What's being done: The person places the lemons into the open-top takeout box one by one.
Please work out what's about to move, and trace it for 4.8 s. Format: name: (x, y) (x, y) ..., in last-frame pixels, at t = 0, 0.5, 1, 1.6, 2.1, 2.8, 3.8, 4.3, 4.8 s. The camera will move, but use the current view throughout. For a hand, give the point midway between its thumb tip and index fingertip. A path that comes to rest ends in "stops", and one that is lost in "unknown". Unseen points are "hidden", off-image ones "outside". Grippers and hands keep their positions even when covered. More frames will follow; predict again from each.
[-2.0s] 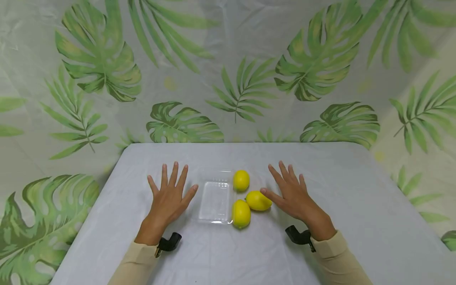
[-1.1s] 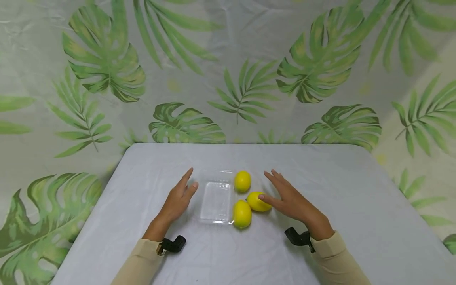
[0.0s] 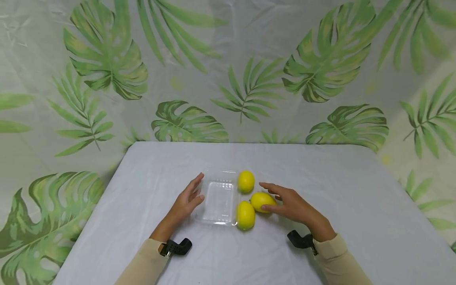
yellow lemon: (263, 203) (263, 203) (263, 203) (263, 202) (264, 202) (264, 196) (251, 180) (241, 176) (231, 176)

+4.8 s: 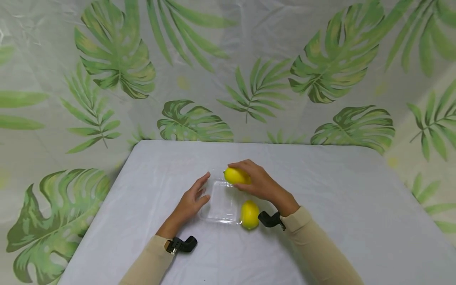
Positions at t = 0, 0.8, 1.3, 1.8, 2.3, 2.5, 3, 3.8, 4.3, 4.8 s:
yellow lemon: (237, 176) (229, 180) (228, 186) (228, 189) stops
right hand: (235, 175) (227, 180) (227, 185) (226, 189) (226, 189) (226, 189) (226, 189) (236, 188) (245, 192) (253, 199)

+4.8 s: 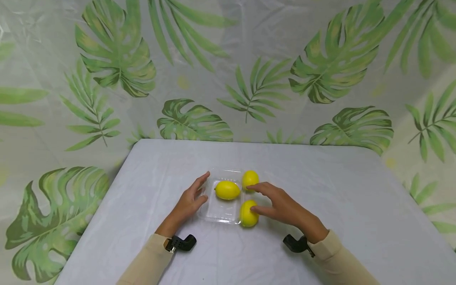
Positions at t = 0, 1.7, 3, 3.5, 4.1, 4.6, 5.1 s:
yellow lemon: (249, 214) (249, 214) (250, 215) (255, 215) (257, 209) (252, 207) (244, 203)
right hand: (253, 198) (250, 211) (251, 213) (255, 213) (258, 209) (254, 207) (245, 203)

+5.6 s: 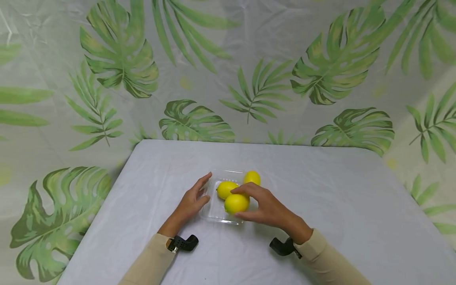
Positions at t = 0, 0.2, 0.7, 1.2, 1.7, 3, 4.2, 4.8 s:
yellow lemon: (237, 204) (234, 205) (228, 208) (228, 206) (229, 209) (227, 210) (228, 203) (228, 203)
right hand: (237, 204) (235, 206) (228, 208) (227, 207) (228, 208) (229, 208) (246, 192) (252, 186)

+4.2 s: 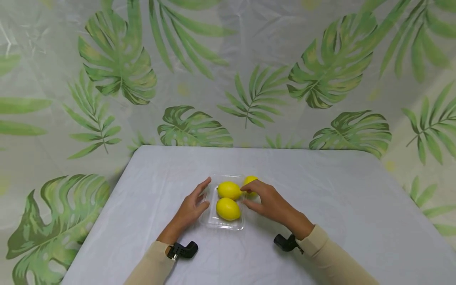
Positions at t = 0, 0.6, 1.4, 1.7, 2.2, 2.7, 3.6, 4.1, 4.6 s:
right hand: (245, 196) (251, 191) (253, 184) (251, 184) (249, 184) (248, 185) (248, 183) (251, 180) (252, 175)

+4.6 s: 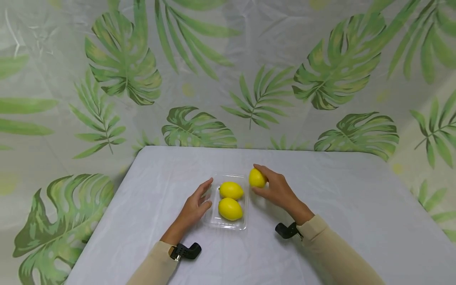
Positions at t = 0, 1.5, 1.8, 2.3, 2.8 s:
yellow lemon: (257, 179) (229, 187) (226, 189) (221, 194) (221, 198)
right hand: (255, 176) (227, 185) (224, 188) (220, 193) (220, 196)

